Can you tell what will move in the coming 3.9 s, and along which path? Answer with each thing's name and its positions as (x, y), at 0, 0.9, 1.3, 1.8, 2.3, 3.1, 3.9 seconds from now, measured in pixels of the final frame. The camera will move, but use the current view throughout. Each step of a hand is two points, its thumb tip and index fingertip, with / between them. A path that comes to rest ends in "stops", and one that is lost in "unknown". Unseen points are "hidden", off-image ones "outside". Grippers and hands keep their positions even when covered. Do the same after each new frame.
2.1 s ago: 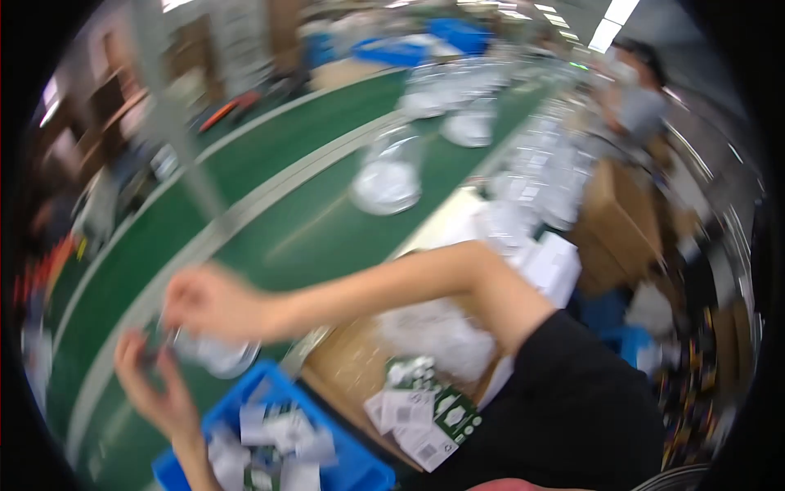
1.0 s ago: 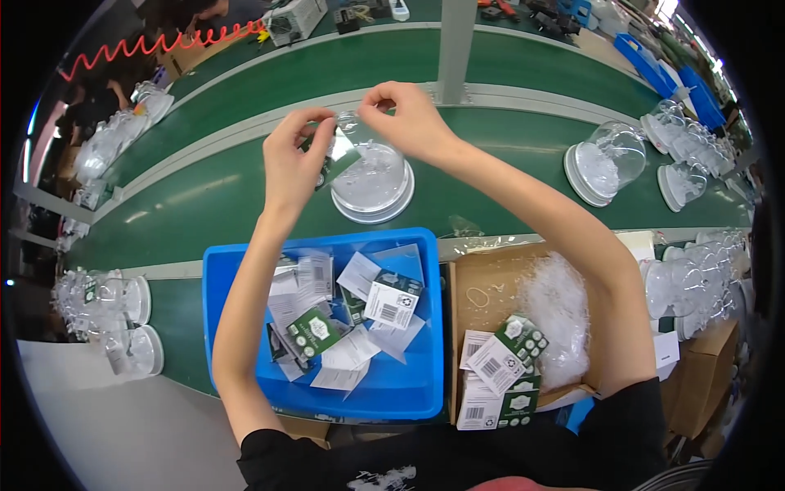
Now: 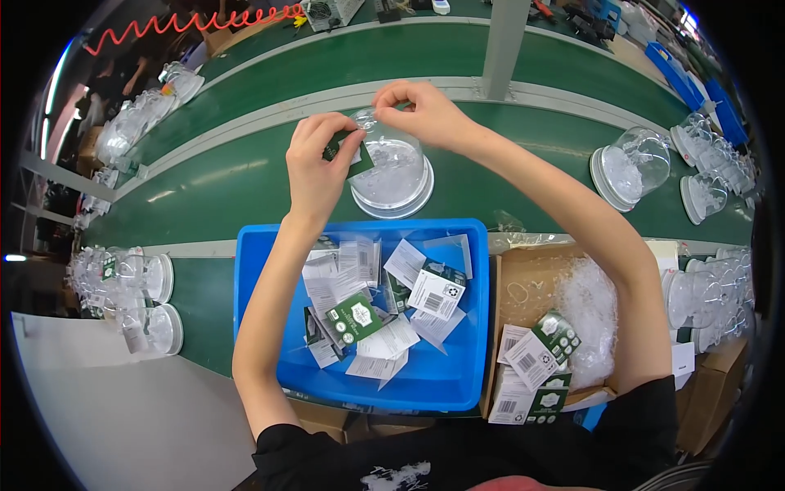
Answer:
clear dome ornament with white base: (389, 171) (389, 171) (389, 171) (333, 76) (358, 50) hidden (235, 74)
green and white hang tag: (348, 152) (347, 138) (332, 136) hidden hidden hidden hidden
green and white hang tag: (437, 290) (437, 290) (437, 290) (437, 290) (437, 290) (434, 285) (527, 294)
left hand: (361, 135)/(352, 128) (357, 132)/(359, 122) (339, 128)/(338, 121) (333, 14)/(327, 12) (379, 27)/(355, 10) (422, 284)/(422, 253) (517, 275)/(523, 259)
right hand: (377, 115)/(383, 119) (363, 125)/(372, 130) (352, 122)/(359, 131) (457, 167)/(453, 135) (449, 166)/(444, 139) (437, 151)/(435, 138) (561, 274)/(555, 265)

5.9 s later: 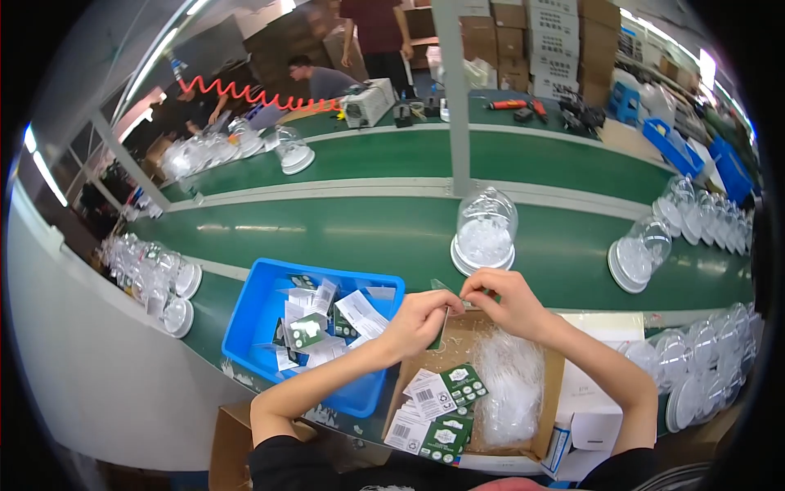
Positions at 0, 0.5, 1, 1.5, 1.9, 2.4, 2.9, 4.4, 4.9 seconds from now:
clear dome ornament with white base: (485, 233) (485, 233) (485, 233) (485, 233) (485, 233) (485, 233) (485, 233) (406, 211) (411, 143)
green and white hang tag: (440, 313) (436, 309) (439, 322) (455, 228) (451, 206) (437, 207) (436, 214) hidden hidden
left hand: (442, 306)/(456, 304) (446, 304)/(448, 304) (446, 305)/(447, 305) (448, 218)/(450, 206) (449, 190)/(449, 185) (441, 194)/(439, 188) (433, 192)/(436, 182) (390, 166)/(388, 160) (400, 122)/(398, 113)
right hand: (470, 297)/(467, 294) (454, 302)/(458, 296) (455, 302)/(460, 300) (476, 206)/(478, 204) (467, 187)/(469, 192) (459, 186)/(460, 194) (450, 190)/(455, 197) (498, 281)/(494, 241) (495, 303)/(492, 250)

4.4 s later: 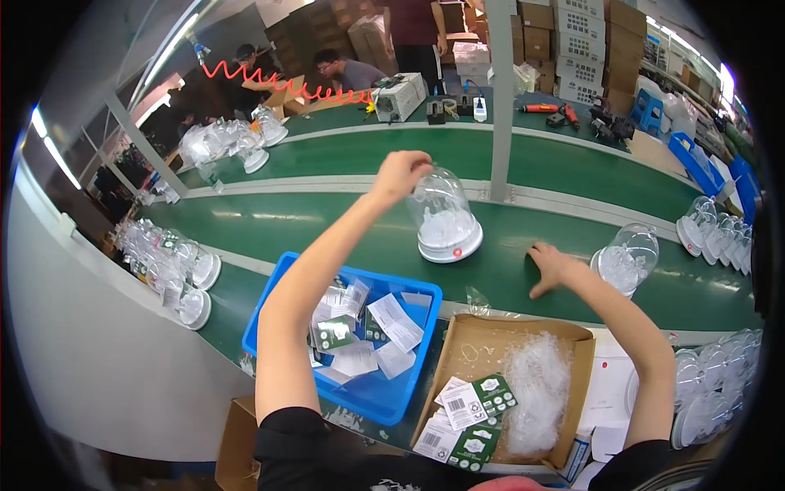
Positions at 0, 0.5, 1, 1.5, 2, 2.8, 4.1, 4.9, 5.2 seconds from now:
clear dome ornament with white base: (444, 216) (448, 144) (423, 142) stops
green and white hang tag: hidden hidden hidden hidden hidden (463, 390) (482, 354) (491, 357) (489, 352)
stack of green and white tags: (477, 400) (477, 400) (477, 400) (465, 414) (477, 401) (473, 400) (473, 393) stops
thin clear plastic tag fastener: hidden hidden hidden hidden hidden (558, 338) (494, 350) (535, 337) (530, 335)
left hand: (429, 168)/(427, 161) (437, 121)/(436, 113) (452, 165)/(444, 141) (502, 413)/(512, 394) (496, 403)/(505, 378) (486, 372)/(490, 364) (488, 351)/(501, 341) (496, 356)/(504, 345) (494, 354)/(496, 352)
right hand: (527, 291)/(525, 251) (522, 313)/(523, 259) (509, 308)/(507, 253) (519, 285)/(522, 259) (539, 377)/(542, 360) (565, 337)/(561, 337) (501, 391)/(510, 382) (552, 331)/(534, 338) (538, 340)/(528, 337)

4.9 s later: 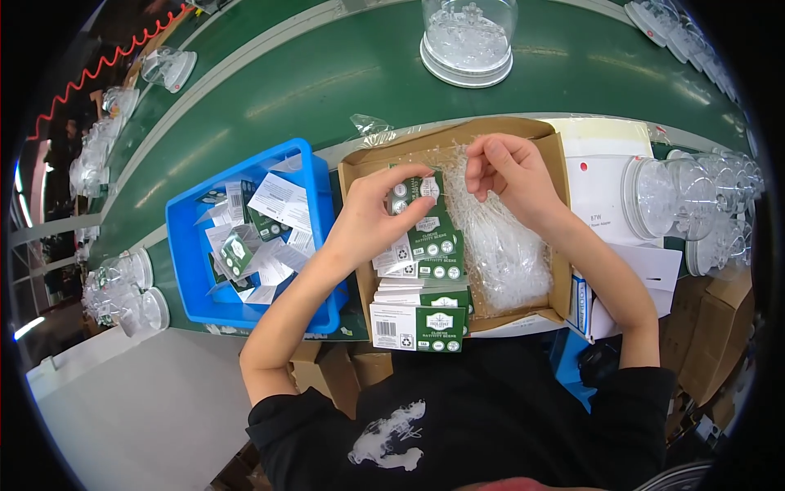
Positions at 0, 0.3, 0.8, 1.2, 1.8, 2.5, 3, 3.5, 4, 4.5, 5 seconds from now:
green and white hang tag: (417, 196) (413, 191) (420, 202) (423, 201) (425, 195) (425, 207) (448, 206) (462, 227) (462, 209) (406, 130) (413, 178)
thin clear plastic tag fastener: (466, 152) (457, 151) (449, 175) (449, 179) (451, 184) (435, 180) (430, 178) (438, 194) (433, 177) (394, 148) (407, 136)
left hand: (423, 193)/(429, 175) (419, 192)/(423, 186) (422, 194)/(434, 185) (425, 195)/(436, 183) (429, 198)/(427, 149) (415, 190)/(434, 174) (421, 186)/(432, 168) (433, 202)/(440, 183) (437, 182)/(440, 161) (390, 146)/(384, 133) (396, 160)/(387, 137)
right hand: (488, 138)/(466, 154) (473, 156)/(456, 154) (460, 179)/(458, 172) (459, 183)/(459, 174) (462, 185)/(462, 179) (450, 196)/(443, 187) (447, 190)/(436, 181) (450, 212)/(438, 205) (444, 187)/(434, 177) (412, 149)/(394, 153) (431, 120)/(410, 123)

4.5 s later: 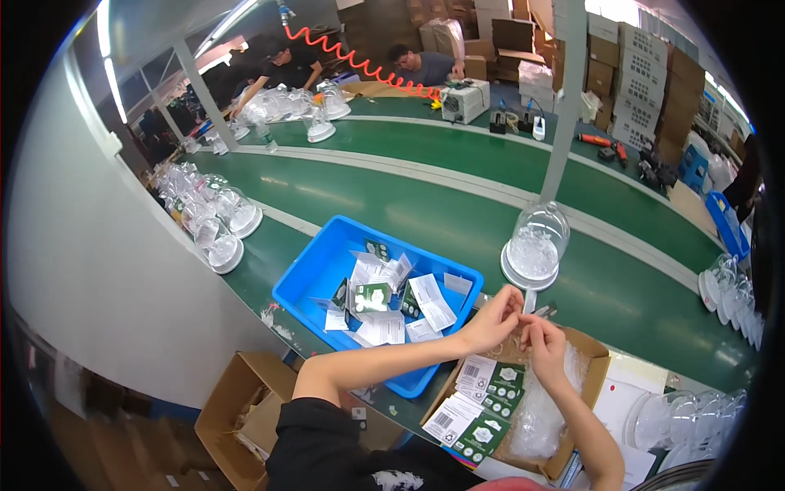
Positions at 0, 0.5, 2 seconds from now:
green and white hang tag: (535, 311) (520, 341) (510, 332)
right hand: (532, 324)/(520, 319) (550, 314)/(536, 308) (536, 322)/(535, 306)

